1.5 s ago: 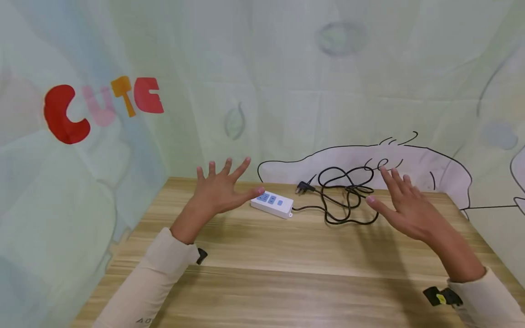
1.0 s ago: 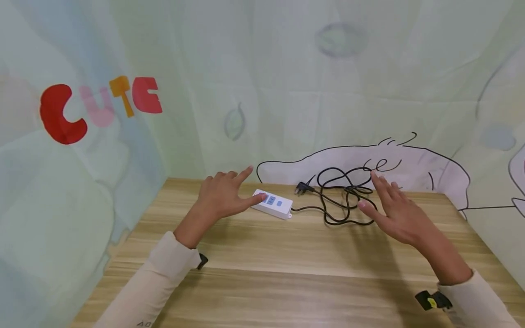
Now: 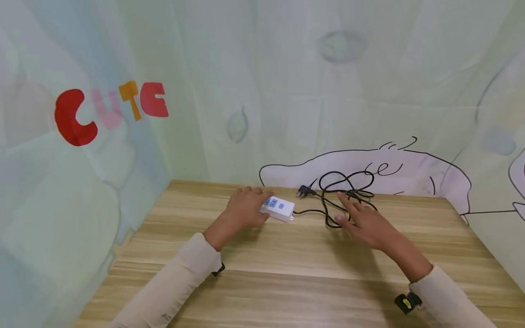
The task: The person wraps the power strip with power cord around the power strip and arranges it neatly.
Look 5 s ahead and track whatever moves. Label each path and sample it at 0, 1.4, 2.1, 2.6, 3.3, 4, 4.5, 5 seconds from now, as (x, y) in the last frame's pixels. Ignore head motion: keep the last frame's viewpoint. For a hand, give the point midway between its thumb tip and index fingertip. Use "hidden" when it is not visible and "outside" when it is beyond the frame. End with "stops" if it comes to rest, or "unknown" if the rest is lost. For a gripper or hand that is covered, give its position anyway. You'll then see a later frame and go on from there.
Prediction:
right hand: (326, 205) (319, 220) (315, 216) (317, 216) (315, 212) (311, 199) (305, 197) (306, 195)

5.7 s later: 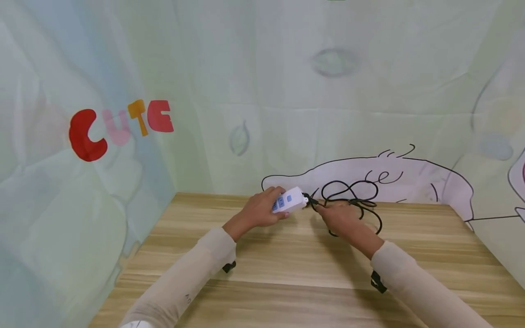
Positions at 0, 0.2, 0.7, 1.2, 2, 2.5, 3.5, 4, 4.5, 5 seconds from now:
white power strip with black cord: (285, 201) (285, 200) (289, 194) (292, 197) (293, 204) (293, 208) (295, 208) (300, 205) (297, 195) (296, 195)
left hand: (277, 202) (278, 201) (281, 194) (281, 198) (280, 203) (280, 207) (284, 207) (290, 206) (285, 197) (282, 197)
right hand: (310, 212) (309, 213) (305, 214) (305, 218) (300, 213) (298, 208) (297, 195) (299, 197) (300, 208) (302, 210)

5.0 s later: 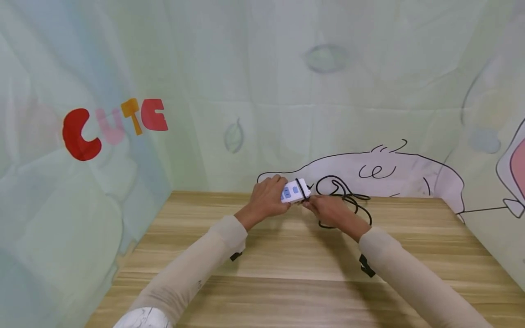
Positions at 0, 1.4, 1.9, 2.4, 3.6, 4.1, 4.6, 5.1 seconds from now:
white power strip with black cord: (291, 191) (290, 197) (292, 204) (291, 204) (296, 201) (297, 192) (299, 189) (300, 183)
left hand: (277, 193) (274, 199) (279, 204) (277, 204) (285, 198) (283, 192) (284, 189) (285, 185)
right hand: (297, 207) (303, 210) (297, 206) (292, 208) (297, 183) (296, 181) (303, 199) (295, 197)

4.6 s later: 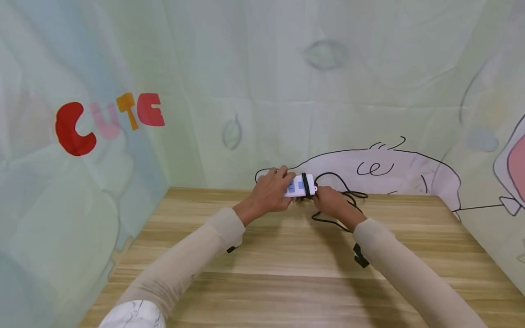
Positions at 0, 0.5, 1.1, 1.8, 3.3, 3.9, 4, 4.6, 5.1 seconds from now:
white power strip with black cord: (297, 186) (298, 180) (295, 182) (288, 179) (286, 191) (288, 190) (289, 189) (290, 176) (289, 175)
left hand: (282, 186) (283, 182) (280, 184) (272, 181) (279, 192) (280, 190) (279, 190) (280, 179) (280, 178)
right hand: (301, 196) (293, 194) (297, 204) (297, 202) (283, 185) (281, 172) (281, 168) (289, 160) (285, 167)

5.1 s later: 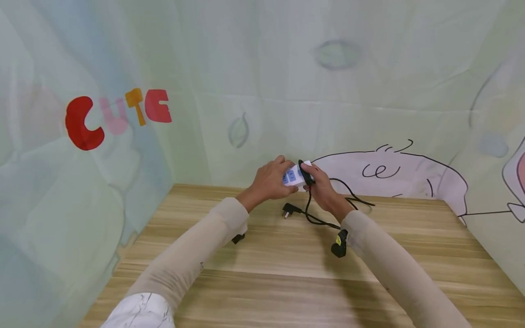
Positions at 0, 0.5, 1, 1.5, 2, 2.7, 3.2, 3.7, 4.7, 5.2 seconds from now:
white power strip with black cord: (294, 175) (290, 171) (290, 165) (291, 165) (289, 172) (289, 185) (292, 190) (293, 189) (295, 169) (289, 164)
left hand: (286, 178) (280, 174) (280, 167) (277, 169) (273, 175) (275, 183) (278, 187) (283, 190) (286, 171) (279, 165)
right hand: (291, 167) (289, 173) (286, 174) (284, 186) (285, 198) (287, 188) (288, 178) (292, 174) (300, 183) (296, 189)

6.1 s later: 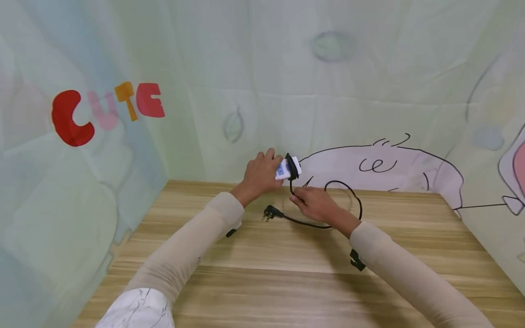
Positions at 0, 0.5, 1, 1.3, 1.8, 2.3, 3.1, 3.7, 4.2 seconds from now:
white power strip with black cord: (285, 169) (286, 178) (288, 188) (290, 192) (296, 184) (299, 170) (293, 160) (288, 159) (288, 159)
left hand: (271, 170) (275, 177) (276, 185) (280, 192) (287, 185) (291, 170) (284, 162) (278, 160) (277, 160)
right hand: (285, 200) (286, 191) (287, 185) (287, 178) (294, 167) (297, 171) (300, 170) (294, 173) (287, 180)

